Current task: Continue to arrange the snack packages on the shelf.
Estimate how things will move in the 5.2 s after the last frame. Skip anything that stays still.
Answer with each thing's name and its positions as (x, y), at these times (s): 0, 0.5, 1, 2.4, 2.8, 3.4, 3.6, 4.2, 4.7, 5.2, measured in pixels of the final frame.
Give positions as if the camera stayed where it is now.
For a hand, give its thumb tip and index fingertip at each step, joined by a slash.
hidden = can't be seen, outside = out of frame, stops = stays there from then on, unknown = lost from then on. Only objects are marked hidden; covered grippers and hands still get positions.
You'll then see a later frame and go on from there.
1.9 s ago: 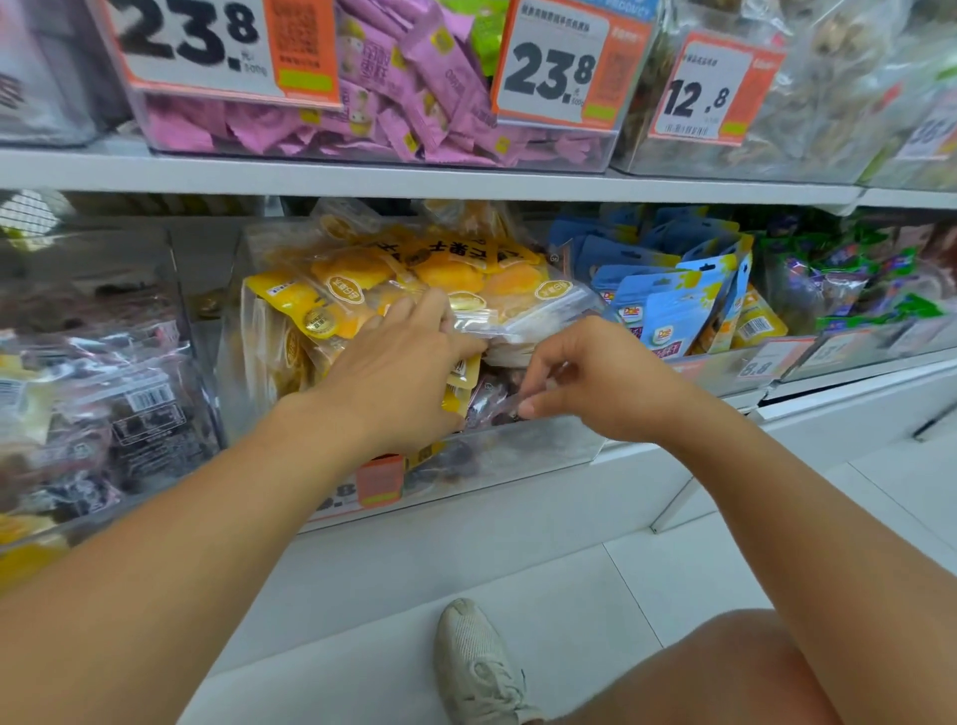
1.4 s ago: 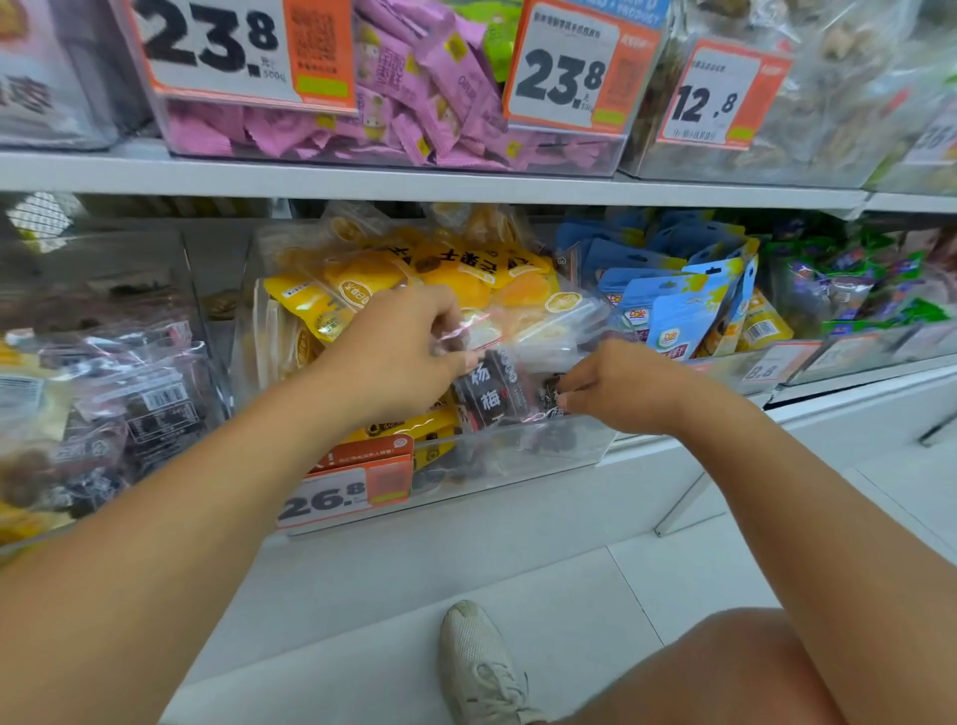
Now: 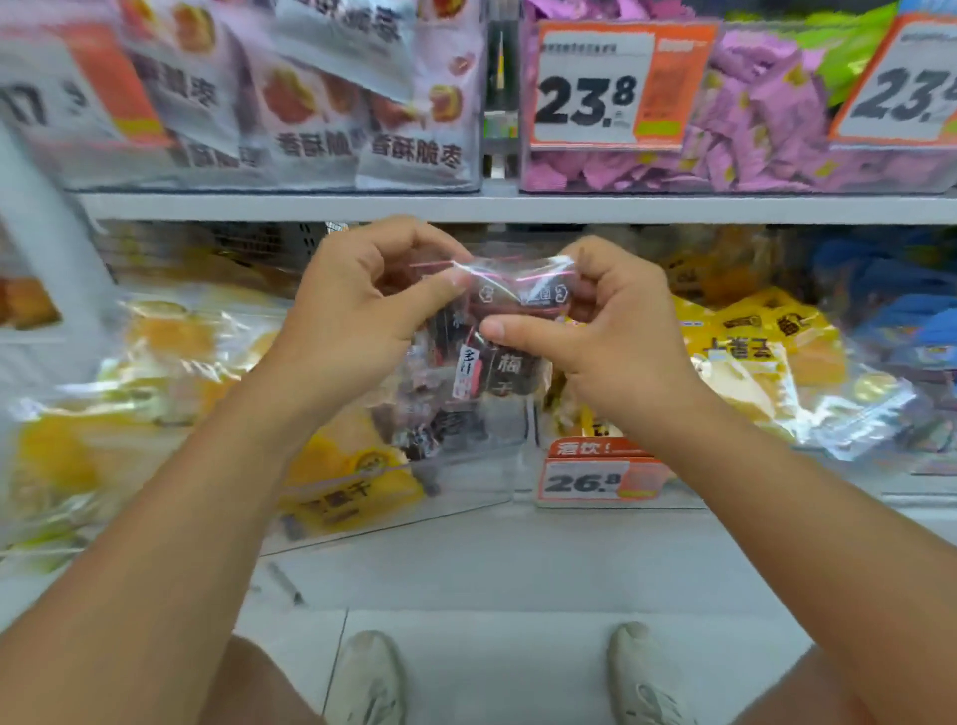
small clear packet of dark dried plums: (505, 332) (459, 382) (433, 404) (441, 416) (494, 409) stops
clear plastic bin of dried mango with 26.8 price tag: (718, 411) (718, 411) (718, 411) (718, 411) (706, 392) (715, 427) (714, 440) (764, 487) (713, 477) (713, 477)
yellow dried mango pouch with clear zip top: hidden hidden hidden hidden hidden hidden hidden hidden (574, 330) (573, 307)
left hand: (464, 273)/(475, 263) (415, 345)/(462, 347) (426, 359)/(438, 333) (424, 392)/(404, 359) (605, 482)/(589, 432) (612, 500)/(565, 471) (650, 541)/(592, 506) (626, 581)/(574, 525) (570, 320)/(572, 299) (558, 300)/(545, 257)
right hand: (488, 336)/(533, 299) (445, 379)/(459, 318) (446, 440)/(458, 373) (440, 438)/(438, 397) (663, 483)/(672, 460) (706, 501)/(699, 493) (738, 519)/(719, 516) (743, 586)/(728, 575) (626, 341)/(610, 327) (637, 291)/(631, 284)

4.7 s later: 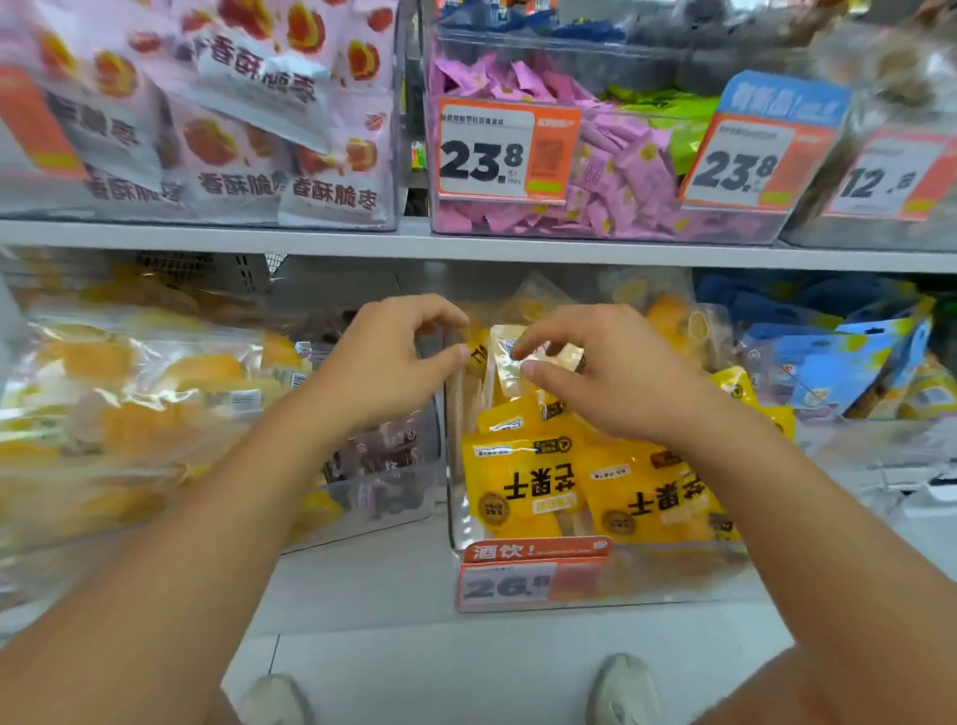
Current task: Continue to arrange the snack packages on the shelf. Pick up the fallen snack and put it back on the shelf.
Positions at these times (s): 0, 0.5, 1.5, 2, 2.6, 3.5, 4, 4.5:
yellow dried mango pouch with clear zip top: (478, 356) (489, 331) (491, 338) (493, 331) (493, 331) (505, 339) stops
yellow dried mango pouch with barcode: (526, 366) (526, 366) (538, 376) (528, 380) (541, 383) stops
left hand: (474, 347)/(477, 328) (473, 326)/(463, 286) (454, 311)/(459, 306) (504, 377)/(490, 390) (497, 387)/(477, 397) (480, 335)/(469, 306) (480, 331)/(479, 340) (482, 324)/(479, 333)
right hand: (519, 366)/(507, 354) (543, 319)/(539, 312) (549, 383)/(539, 363) (520, 377)/(526, 361) (554, 349)/(534, 324) (553, 358)/(554, 351) (510, 332)/(509, 325) (531, 351)/(549, 350)

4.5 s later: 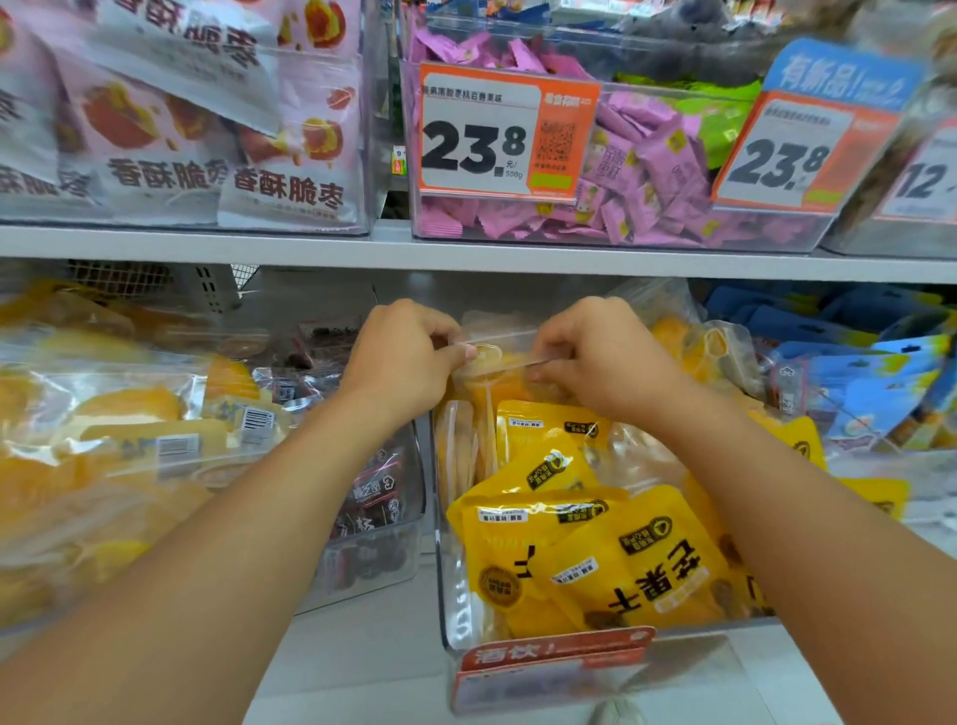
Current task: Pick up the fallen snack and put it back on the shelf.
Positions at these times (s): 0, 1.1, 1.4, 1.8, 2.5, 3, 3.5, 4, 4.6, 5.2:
yellow dried mango pouch with barcode: (550, 426) (550, 426) (550, 426) (548, 423) (545, 419) (622, 372) (633, 422) (590, 408) (569, 416) (569, 416)
yellow dried mango pouch with clear zip top: (456, 445) (456, 445) (456, 445) (456, 445) (478, 425) (508, 410) (516, 358) (511, 395) (499, 391) (483, 406)
left hand: (474, 344)/(471, 355) (474, 353)/(472, 298) (457, 331)/(468, 302) (450, 391)/(463, 366) (443, 392)/(481, 356) (479, 408)/(481, 350) (595, 490)/(595, 366) (500, 367)/(494, 304) (464, 352)/(448, 356) (474, 384)/(467, 306)
right hand: (532, 375)/(554, 374) (496, 385)/(538, 325) (506, 356)/(532, 321) (408, 435)/(489, 425) (515, 424)/(531, 412) (686, 399)/(671, 361) (696, 398)/(661, 307) (617, 417)/(646, 417) (544, 390)/(592, 380) (500, 394)/(535, 388)

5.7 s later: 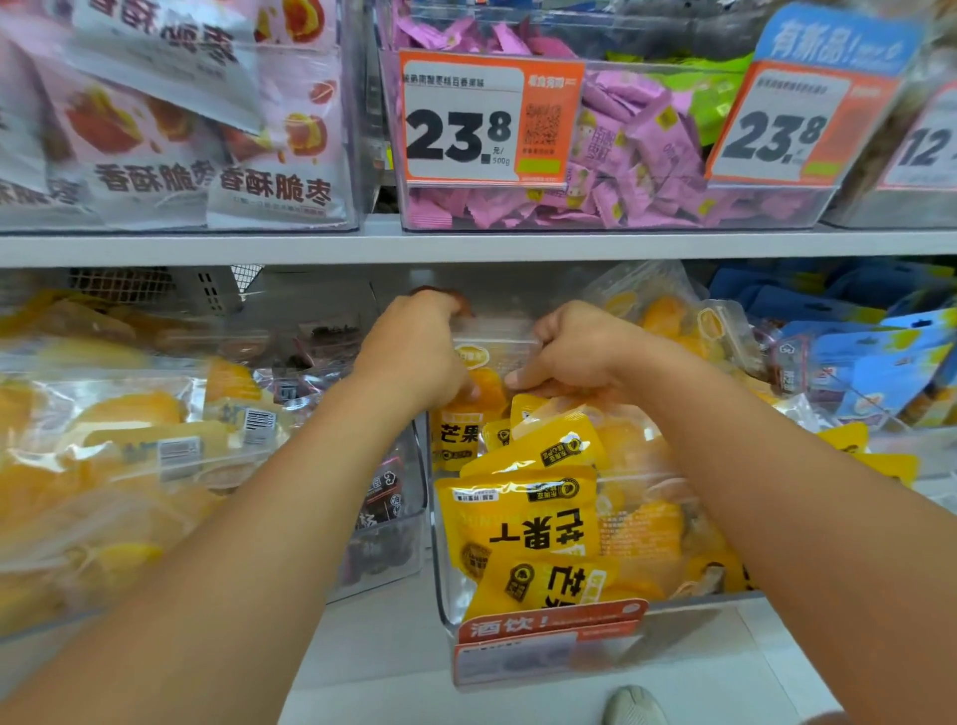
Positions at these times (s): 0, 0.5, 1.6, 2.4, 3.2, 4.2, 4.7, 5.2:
yellow dried mango pouch with clear zip top: (476, 396) (493, 390) (498, 382) (487, 380) (460, 448) stops
bunch of yellow dried mango pouches: hidden hidden hidden (588, 315) (531, 339) (494, 354) stops
left hand: (484, 392)/(467, 313) (503, 407)/(494, 279) (490, 400)/(502, 292) (487, 394)/(480, 288) (494, 286)/(519, 298) (513, 365)/(444, 360) (519, 355)/(434, 356) (515, 359)/(436, 360)
right hand: (510, 388)/(520, 368) (534, 397)/(550, 351) (548, 351)/(574, 332) (650, 282)/(624, 283) (596, 280)/(579, 274) (546, 416)/(567, 425) (594, 443)/(615, 440) (564, 439)/(583, 434)

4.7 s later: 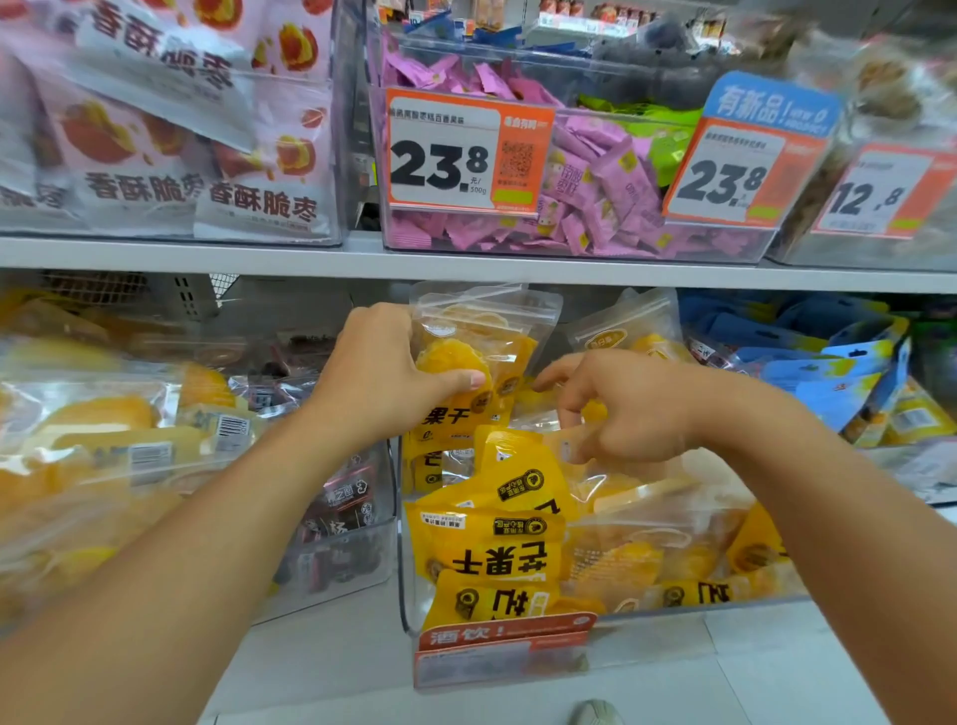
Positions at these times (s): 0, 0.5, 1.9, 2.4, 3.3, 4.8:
bunch of yellow dried mango pouches: (471, 366) (471, 366) (476, 386) (479, 400) (468, 401) (459, 409)
left hand: (490, 370)/(410, 369) (487, 373)/(411, 373) (466, 333)/(430, 378) (476, 405)/(468, 332) (461, 402)/(445, 375) (445, 345)/(427, 361)
right hand: (559, 456)/(577, 452) (531, 451)/(550, 447) (493, 437)/(536, 451) (537, 415)/(528, 419) (508, 353)/(512, 354) (492, 388)/(523, 376)

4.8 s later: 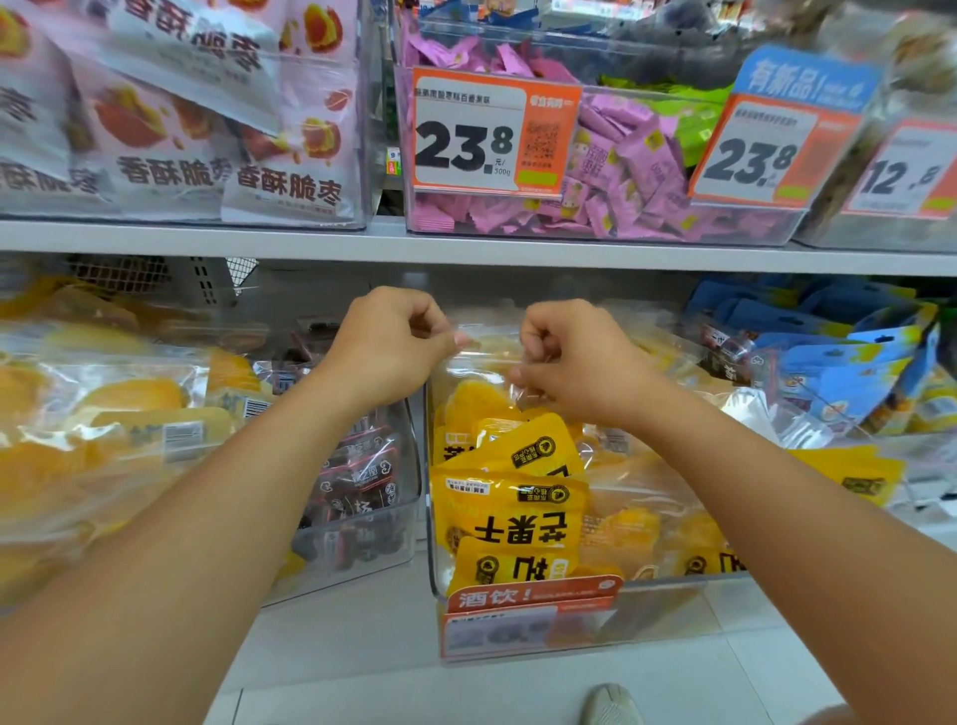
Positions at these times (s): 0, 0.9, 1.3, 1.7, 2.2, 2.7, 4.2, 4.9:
bunch of yellow dried mango pouches: (481, 392) (456, 435) (456, 435) (456, 435) (456, 435) hidden hidden hidden
yellow dried mango pouch with clear window: hidden (497, 362) (510, 373) (479, 375) (480, 354) (486, 410) (474, 407) (466, 388)
yellow dried mango pouch with oval logo: hidden hidden hidden hidden hidden hidden (572, 363) (534, 373)
left hand: (466, 330)/(449, 345) (495, 370)/(502, 355) (514, 381)/(509, 362) (503, 375)/(477, 314) (495, 357)/(440, 332) (505, 417)/(468, 377) (488, 413)/(480, 331) (443, 379)/(473, 402)
right hand: (513, 372)/(545, 360) (532, 313)/(531, 277) (560, 263)/(561, 303) (534, 347)/(529, 326) (506, 439)/(508, 418) (583, 419)/(598, 424) (594, 303)/(590, 309) (564, 316)/(552, 309)

